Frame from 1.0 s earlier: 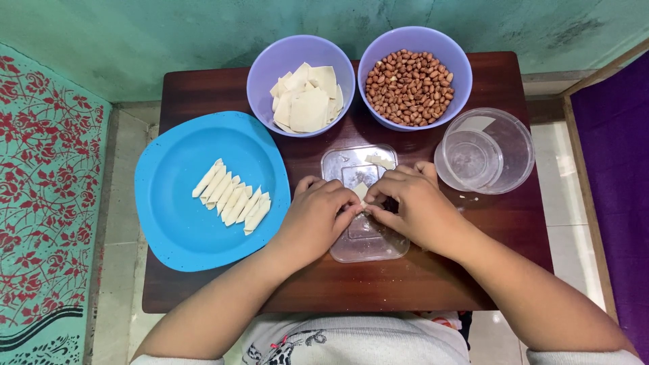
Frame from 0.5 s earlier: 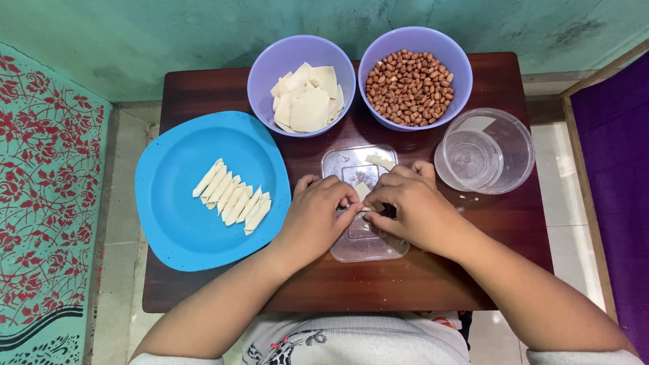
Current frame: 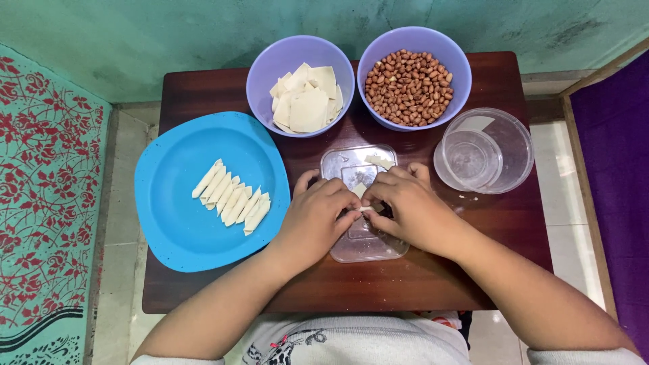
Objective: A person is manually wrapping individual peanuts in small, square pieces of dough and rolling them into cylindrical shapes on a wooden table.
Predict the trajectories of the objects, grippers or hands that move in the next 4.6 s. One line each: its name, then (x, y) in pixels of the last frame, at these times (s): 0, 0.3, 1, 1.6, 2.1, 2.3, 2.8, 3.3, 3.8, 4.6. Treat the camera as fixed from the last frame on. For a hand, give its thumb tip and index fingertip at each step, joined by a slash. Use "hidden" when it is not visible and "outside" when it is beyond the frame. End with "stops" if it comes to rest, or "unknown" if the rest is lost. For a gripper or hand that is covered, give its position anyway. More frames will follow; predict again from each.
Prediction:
left hand: (357, 215)/(354, 211) (359, 209)/(356, 211) (362, 207)/(355, 206) (360, 210)/(353, 204) (360, 207)/(352, 205) (360, 205)/(351, 203) (357, 208)/(353, 202) (358, 207)/(355, 201) (358, 206)/(355, 199) (359, 202)/(354, 195)
right hand: (369, 215)/(371, 207) (370, 216)/(372, 208) (370, 211)/(371, 204) (371, 212)/(371, 204) (372, 214)/(370, 203) (370, 210)/(369, 203) (370, 208)/(368, 202) (372, 207)/(369, 200) (370, 204)/(370, 198) (370, 201)/(370, 195)

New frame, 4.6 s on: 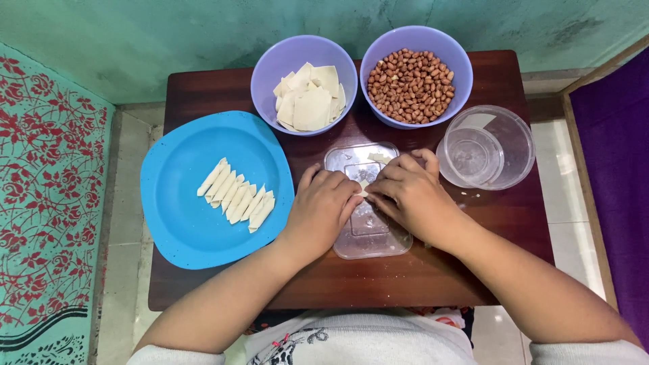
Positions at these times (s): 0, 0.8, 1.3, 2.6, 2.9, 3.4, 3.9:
left hand: (362, 198)/(357, 192) (361, 191)/(355, 187) (362, 194)/(357, 188) (362, 191)/(359, 182) (364, 196)/(361, 177) stops

